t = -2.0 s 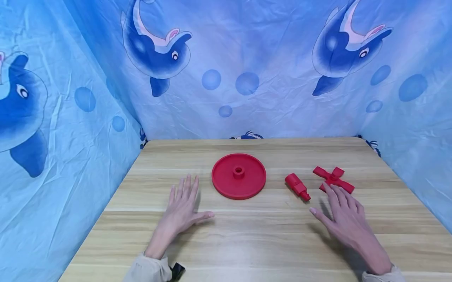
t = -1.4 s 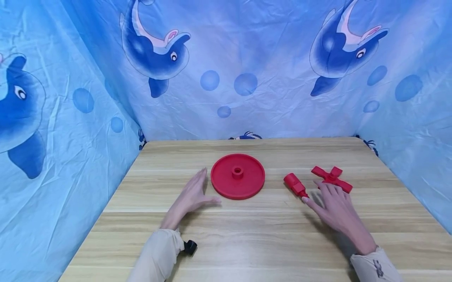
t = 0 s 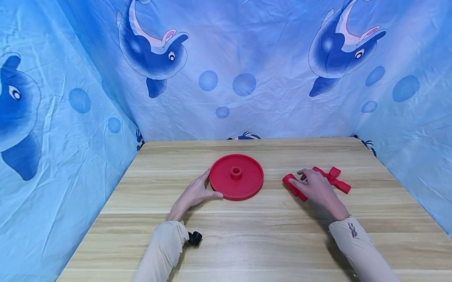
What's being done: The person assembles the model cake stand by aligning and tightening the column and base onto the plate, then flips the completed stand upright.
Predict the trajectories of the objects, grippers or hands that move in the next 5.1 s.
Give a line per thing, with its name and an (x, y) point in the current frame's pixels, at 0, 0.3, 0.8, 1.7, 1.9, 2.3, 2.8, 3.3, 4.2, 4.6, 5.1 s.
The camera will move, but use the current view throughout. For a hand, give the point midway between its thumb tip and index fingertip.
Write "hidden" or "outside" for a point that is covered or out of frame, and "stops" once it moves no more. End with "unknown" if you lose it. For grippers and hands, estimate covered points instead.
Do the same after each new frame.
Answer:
red cylindrical column: (294, 187) (294, 188) (294, 188) (270, 174) (263, 170) (249, 165) (238, 162) stops
right hand: (292, 180) (287, 179) (284, 180) (267, 168) (260, 164) (247, 160) (237, 157) (233, 158) (229, 159) stops

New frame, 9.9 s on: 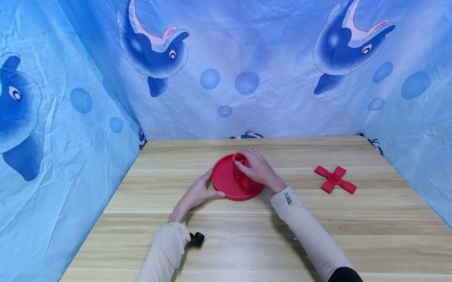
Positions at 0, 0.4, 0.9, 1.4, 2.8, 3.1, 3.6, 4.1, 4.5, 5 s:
right hand: (232, 159) (232, 159) (233, 158) (232, 159) (295, 170) (312, 173) (340, 182) (351, 187) (351, 189) (350, 190)

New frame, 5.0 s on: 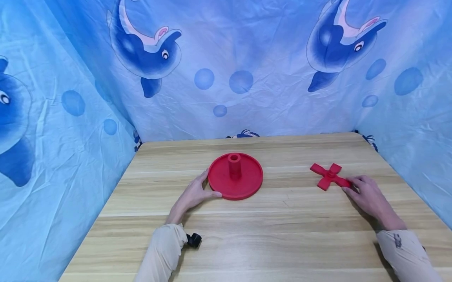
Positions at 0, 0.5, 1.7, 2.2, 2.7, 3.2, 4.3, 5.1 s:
red cross-shaped base: (330, 176) (330, 176) (329, 177) (328, 177) (327, 176) (318, 175) (288, 169) (272, 167)
right hand: (345, 187) (345, 186) (346, 185) (345, 183) (344, 182) (334, 180) (303, 174) (286, 170)

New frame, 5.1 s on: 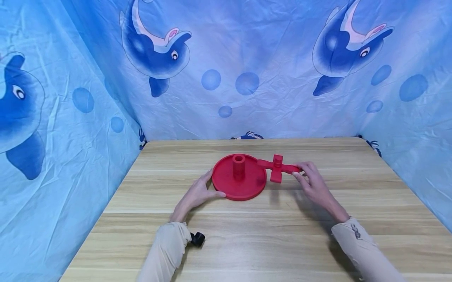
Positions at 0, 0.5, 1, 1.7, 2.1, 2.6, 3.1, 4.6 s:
red cross-shaped base: (278, 168) (271, 167) (265, 166) (251, 161) (245, 157) (242, 152) (238, 154) (238, 153)
right hand: (291, 171) (284, 171) (278, 170) (265, 162) (259, 157) (255, 154) (249, 157) (243, 165)

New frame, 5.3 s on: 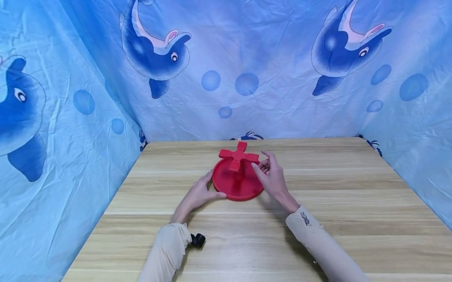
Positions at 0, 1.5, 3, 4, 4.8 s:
right hand: (253, 159) (247, 169) (247, 165) (254, 160) (250, 156)

